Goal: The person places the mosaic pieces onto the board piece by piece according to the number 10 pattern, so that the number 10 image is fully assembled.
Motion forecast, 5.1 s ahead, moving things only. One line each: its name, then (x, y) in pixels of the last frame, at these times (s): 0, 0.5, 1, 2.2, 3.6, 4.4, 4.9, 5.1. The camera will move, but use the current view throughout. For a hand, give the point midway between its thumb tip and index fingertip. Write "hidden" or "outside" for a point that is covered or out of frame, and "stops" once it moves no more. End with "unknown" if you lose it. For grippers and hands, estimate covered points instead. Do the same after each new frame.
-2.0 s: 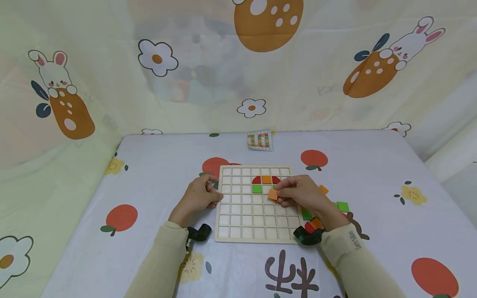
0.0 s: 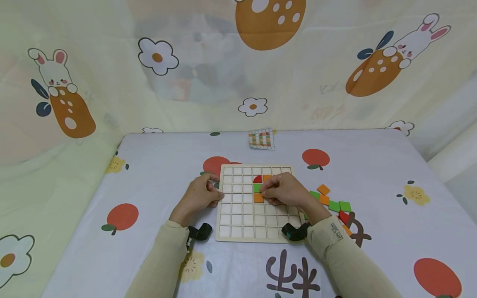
green square tile: (315, 195) (314, 196) (314, 196) (303, 197) (284, 208) stops
right hand: (268, 192) (290, 181) (317, 190) (309, 192) (292, 202) (290, 202) (296, 199) (307, 202)

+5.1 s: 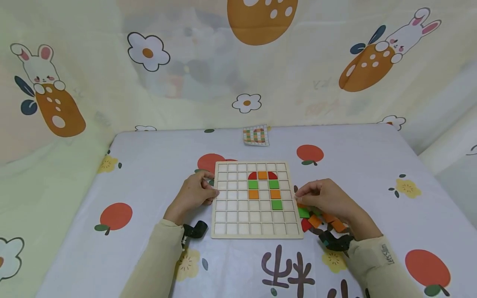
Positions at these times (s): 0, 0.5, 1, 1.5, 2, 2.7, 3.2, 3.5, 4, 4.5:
green square tile: (339, 200) (339, 200) (339, 200) (339, 200) (339, 200) (334, 202) (326, 198) (302, 200) (273, 202) (258, 202)
right hand: (301, 198) (312, 211) (312, 213) (313, 212) (341, 198) (339, 202) (333, 192) (311, 194) (282, 196) (269, 196)

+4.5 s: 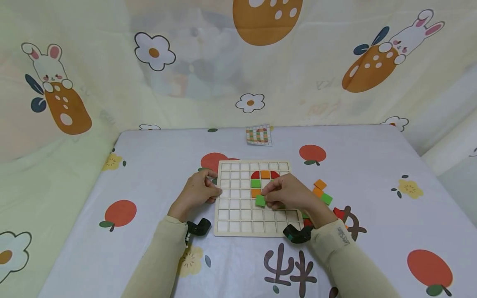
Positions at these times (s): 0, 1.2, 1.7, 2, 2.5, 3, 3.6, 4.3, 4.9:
orange square tile: (320, 185) (320, 185) (320, 185) (320, 184) (319, 184) (317, 185) (314, 185) (284, 206) (271, 212)
right hand: (271, 195) (267, 197) (268, 195) (295, 186) (324, 183) (322, 185) (320, 183) (292, 200) (281, 207)

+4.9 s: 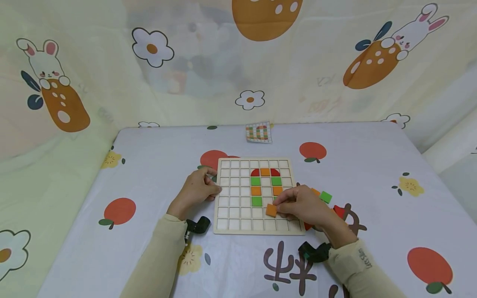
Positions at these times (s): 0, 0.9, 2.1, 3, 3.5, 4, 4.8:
red quarter-circle tile: (307, 226) hidden (308, 223) (308, 225) (289, 218) (266, 213) (256, 212)
right hand: (281, 206) (278, 206) (314, 221) (312, 225) (297, 216) (275, 208) (266, 208)

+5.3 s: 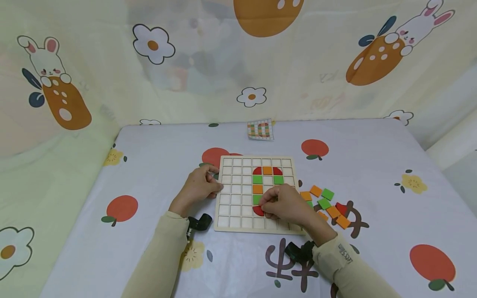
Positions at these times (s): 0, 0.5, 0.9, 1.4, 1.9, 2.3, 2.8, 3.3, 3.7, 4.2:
right hand: (268, 206) (265, 209) (267, 208) (319, 199) (347, 207) (344, 209) (341, 208) (345, 209) (345, 210) (347, 213)

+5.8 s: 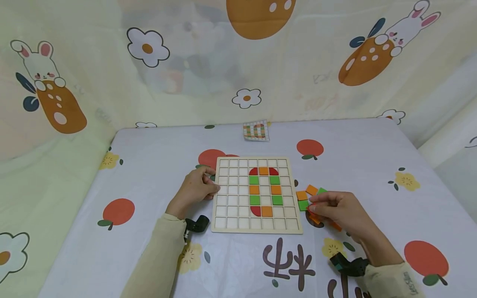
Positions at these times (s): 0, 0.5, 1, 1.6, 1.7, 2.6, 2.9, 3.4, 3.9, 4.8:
red quarter-circle tile: (313, 205) (290, 209) (278, 211) stops
orange square tile: (312, 190) (312, 190) (312, 190) (312, 190) (312, 190) (312, 190) (312, 190) (310, 189) (296, 176) (231, 169)
right hand: (314, 203) (297, 202) (287, 203) (286, 204) (287, 204) (320, 185) (323, 187) (316, 190) (303, 174) (241, 164)

